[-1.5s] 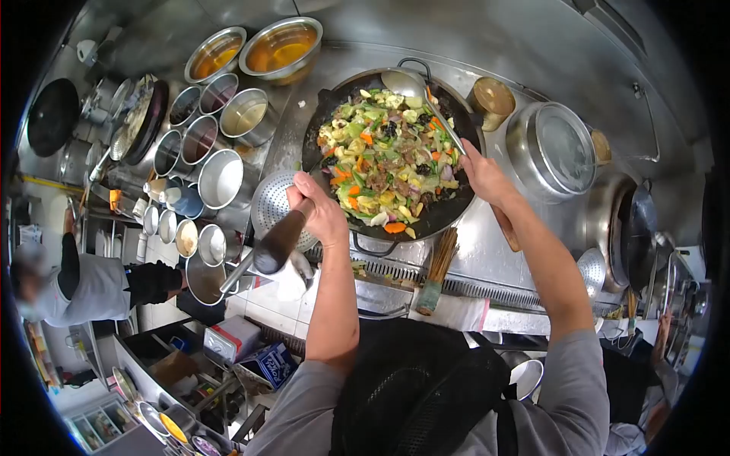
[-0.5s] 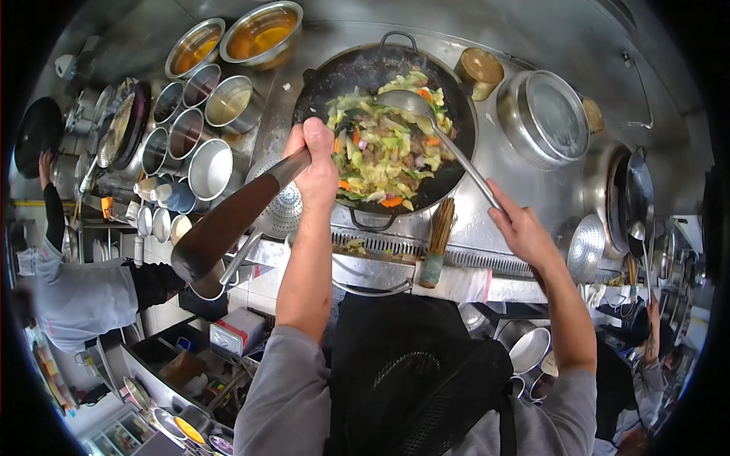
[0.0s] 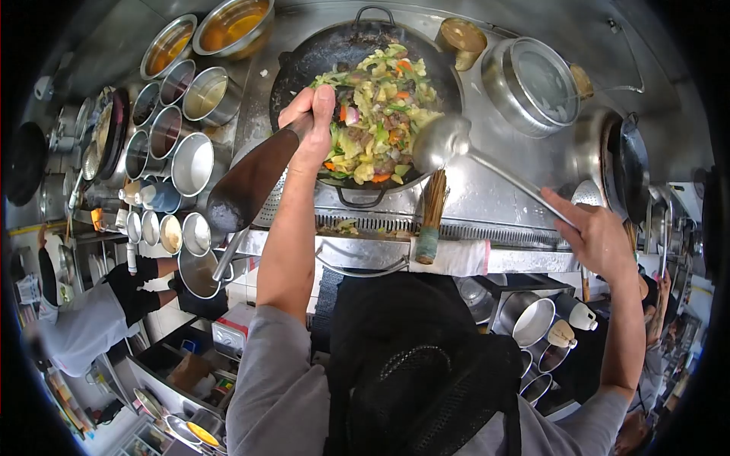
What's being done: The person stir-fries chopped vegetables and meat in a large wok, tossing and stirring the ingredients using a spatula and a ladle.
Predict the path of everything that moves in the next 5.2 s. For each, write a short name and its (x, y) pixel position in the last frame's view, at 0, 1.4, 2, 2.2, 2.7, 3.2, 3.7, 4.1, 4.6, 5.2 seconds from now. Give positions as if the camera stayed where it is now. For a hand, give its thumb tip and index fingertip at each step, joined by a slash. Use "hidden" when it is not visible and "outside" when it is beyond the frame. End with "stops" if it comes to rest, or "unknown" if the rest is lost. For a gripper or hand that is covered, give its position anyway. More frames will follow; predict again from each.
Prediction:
metal ladle with wooden handle: (513, 180) (453, 165) (475, 91) (445, 98) (426, 120) (422, 138) (504, 170) (480, 177) (427, 154) (475, 178)
metal spatula with wooden handle: (301, 125) (363, 119) (274, 197) (282, 185) (263, 120) (282, 118) (261, 107) (280, 39) (290, 55) (251, 132)
chopped vegetables and meat: (379, 117) (408, 119) (378, 107) (363, 108) (356, 104) (370, 111) (358, 113) (351, 102) (352, 100) (369, 124)
left hand: (325, 88)/(318, 118) (394, 77)/(378, 106) (259, 162)/(278, 181) (270, 150)/(289, 168) (260, 95)/(277, 111) (286, 77)/(299, 105) (284, 62)/(285, 89) (305, 24)/(297, 45) (315, 33)/(306, 58) (276, 78)/(287, 103)
right hand: (562, 223)/(548, 188) (478, 220)/(476, 192) (488, 119)/(486, 99) (456, 115)/(457, 98) (432, 128)/(427, 126) (445, 184)/(448, 147) (534, 220)/(530, 182) (509, 227)/(502, 192) (436, 195)/(440, 163) (490, 222)/(498, 190)

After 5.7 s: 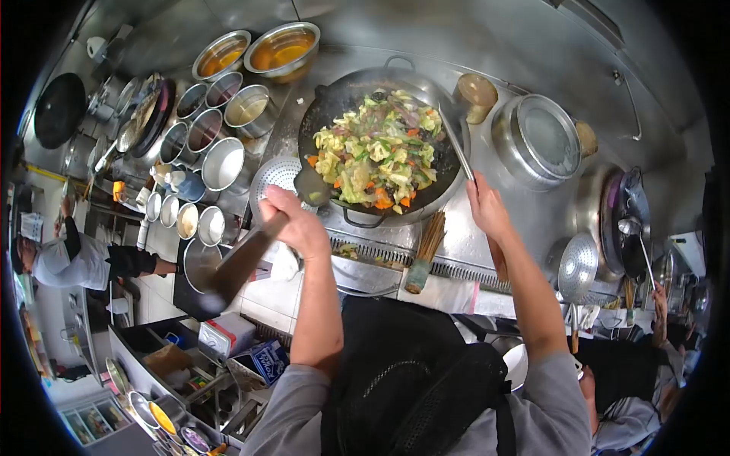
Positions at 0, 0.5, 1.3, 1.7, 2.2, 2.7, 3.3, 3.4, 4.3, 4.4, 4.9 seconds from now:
metal ladle with wooden handle: (461, 157) (430, 157) (441, 176) (493, 196) (448, 213) (455, 199) (412, 155) (425, 161) (449, 128) (429, 118) (410, 165)
metal spatula with wooden handle: (279, 219) (297, 171) (289, 145) (312, 133) (319, 130) (335, 157) (285, 165) (282, 159) (270, 180) (268, 174) (267, 148)
left hand: (270, 190)/(289, 204) (290, 147)/(306, 160) (306, 110)/(311, 135) (332, 105)/(329, 129) (343, 100)/(337, 126) (364, 117)/(361, 139) (290, 129)/(301, 151) (288, 125)/(300, 147) (268, 146)/(282, 163) (267, 140)/(280, 156) (268, 118)/(280, 135)
right hand: (470, 183)/(473, 173) (431, 162)/(434, 174) (460, 216)/(466, 200) (525, 239)/(516, 204) (470, 250)/(464, 223) (479, 232)/(473, 205) (434, 182)/(427, 158) (451, 193)/(445, 170) (456, 146)/(458, 133) (431, 131)/(433, 125) (440, 199)/(431, 172)

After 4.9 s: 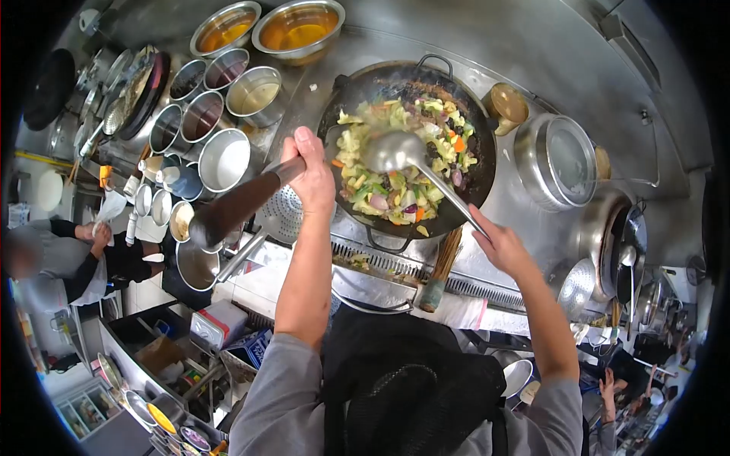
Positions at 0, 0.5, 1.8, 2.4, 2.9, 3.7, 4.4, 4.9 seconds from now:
metal ladle with wooden handle: (449, 194) (509, 236) (530, 249) (376, 191) (310, 190) (321, 204) (333, 216) (425, 284)
metal spatula with wooden handle: (292, 169) (344, 202) (466, 300) (472, 279) stops
left hand: (297, 131)/(310, 153) (396, 164)/(380, 178) (444, 297)/(458, 290) (246, 172)/(239, 152) (243, 134)/(240, 127) (231, 164)/(229, 157) (264, 129)/(258, 124) (282, 163)/(282, 158)
right hand: (476, 235)/(472, 207) (514, 283)/(523, 257) (523, 291)/(526, 271) (388, 229)/(376, 222) (321, 203)/(318, 216) (334, 217)/(326, 229) (345, 230)/(338, 239) (439, 295)/(418, 292)

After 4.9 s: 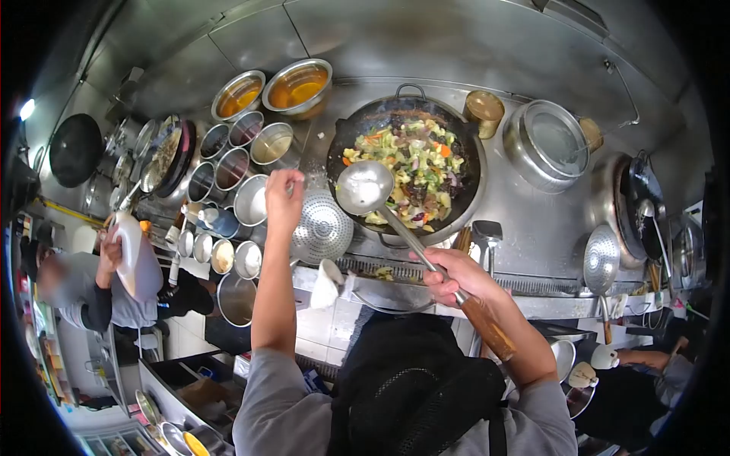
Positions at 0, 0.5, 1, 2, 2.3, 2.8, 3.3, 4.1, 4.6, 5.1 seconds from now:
metal ladle with wooden handle: (415, 245) (459, 225) (443, 165) (489, 191) (493, 178) (537, 116) (471, 156) (466, 146) (435, 168) (465, 180)
metal spatula with wooden handle: (484, 279) (484, 279) (484, 279) (484, 279) (496, 287) (402, 211) (290, 175) (315, 144) (320, 140) (344, 156)
chopped vegetables and meat: (411, 169) (411, 169) (396, 175) (387, 171) (402, 164) (410, 169) (383, 162) (401, 152) (396, 152) (398, 159)
left hand: (297, 180)/(297, 176) (293, 249)/(290, 247) (335, 260)/(331, 257) (482, 291)/(493, 287) (499, 277)/(496, 274) (441, 206)/(447, 226) (300, 151)/(306, 166) (331, 122)/(333, 139) (324, 120)/(334, 135) (355, 126)/(359, 142)
right hand: (428, 251)/(413, 256) (468, 239)/(463, 245) (444, 179)/(453, 166) (519, 213)/(505, 187) (516, 208)/(509, 183) (566, 150)/(557, 122) (481, 181)/(484, 160) (476, 166)/(479, 155) (444, 182)/(440, 182) (493, 224)/(490, 192)

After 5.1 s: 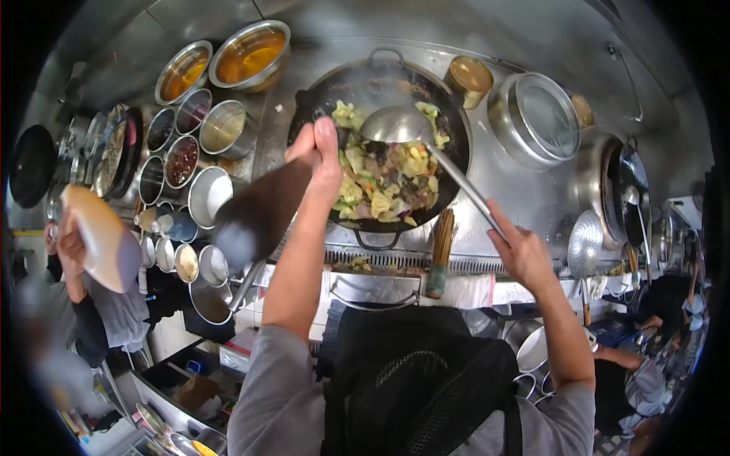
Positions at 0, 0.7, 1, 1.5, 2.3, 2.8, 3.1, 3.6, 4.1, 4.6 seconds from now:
metal ladle with wooden handle: (463, 182) (439, 208) (459, 205) (466, 151) (439, 167) (456, 186) (492, 212) (443, 217) (488, 215) (456, 132)
metal spatula with wooden handle: (310, 160) (344, 125) (334, 166) (305, 238) (283, 150) (298, 145) (306, 138) (327, 157) (327, 239) (288, 203)
chopped vegetables and meat: (386, 169) (397, 155) (410, 154) (396, 157) (384, 146) (382, 146) (377, 136) (374, 128) (387, 136) (380, 144)
left hand: (325, 121)/(329, 139) (368, 107)/(361, 129) (354, 121)/(353, 140) (297, 199)/(313, 218) (282, 121)/(298, 139) (320, 108)/(325, 133) (334, 105)/(332, 129) (356, 117)/(353, 132) (336, 182)/(342, 200) (277, 174)/(292, 186)
right hand: (493, 236)/(492, 201) (461, 248)/(457, 219) (483, 242)/(477, 214) (482, 182)/(480, 153) (450, 188)/(441, 182) (478, 243)/(482, 206) (525, 270)/(522, 231) (465, 258)/(462, 229) (518, 251)/(509, 221) (468, 157)/(467, 134)

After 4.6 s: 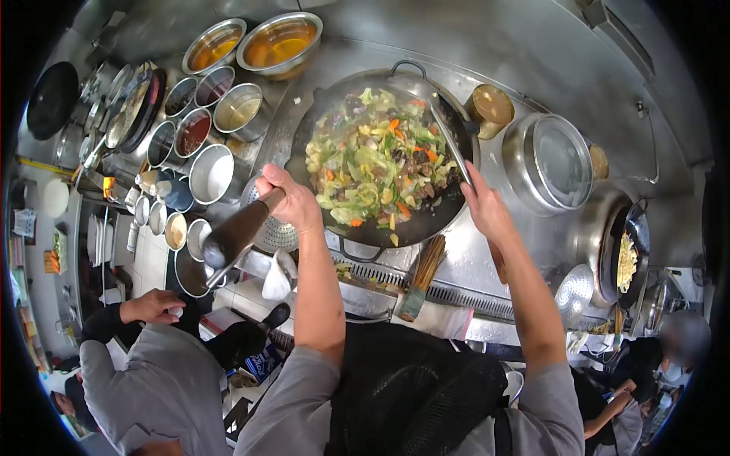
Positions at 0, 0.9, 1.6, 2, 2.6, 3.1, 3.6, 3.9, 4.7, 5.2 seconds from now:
metal ladle with wooden handle: (460, 160) (436, 191) (512, 241) (451, 240) (478, 221) (439, 194) (470, 155) (453, 183) (441, 212) (452, 231)
metal spatula with wooden handle: (275, 197) (278, 162) (323, 198) (345, 215) (254, 245) (280, 234) (277, 234) (280, 178) (278, 141) (281, 179)
chopped vegetables and meat: (376, 157) (375, 165) (391, 184) (393, 167) (377, 178) (376, 171) (375, 165) (373, 162) (383, 157) (377, 191)
left hand: (269, 167)/(283, 181) (286, 126)/(300, 147) (347, 161)/(342, 178) (373, 171)/(364, 182) (253, 199)/(269, 213) (276, 198)/(288, 210) (287, 195)/(290, 214) (281, 146)/(292, 164) (292, 105)/(301, 132) (305, 139)/(306, 167)
right hand: (467, 188)/(471, 163) (451, 227)/(449, 205) (546, 288)/(541, 254) (467, 279)/(466, 250) (501, 267)/(499, 234) (471, 220)/(460, 195) (485, 194)/(489, 175) (451, 200)/(461, 211) (434, 244)/(441, 251) (461, 273)/(471, 262)

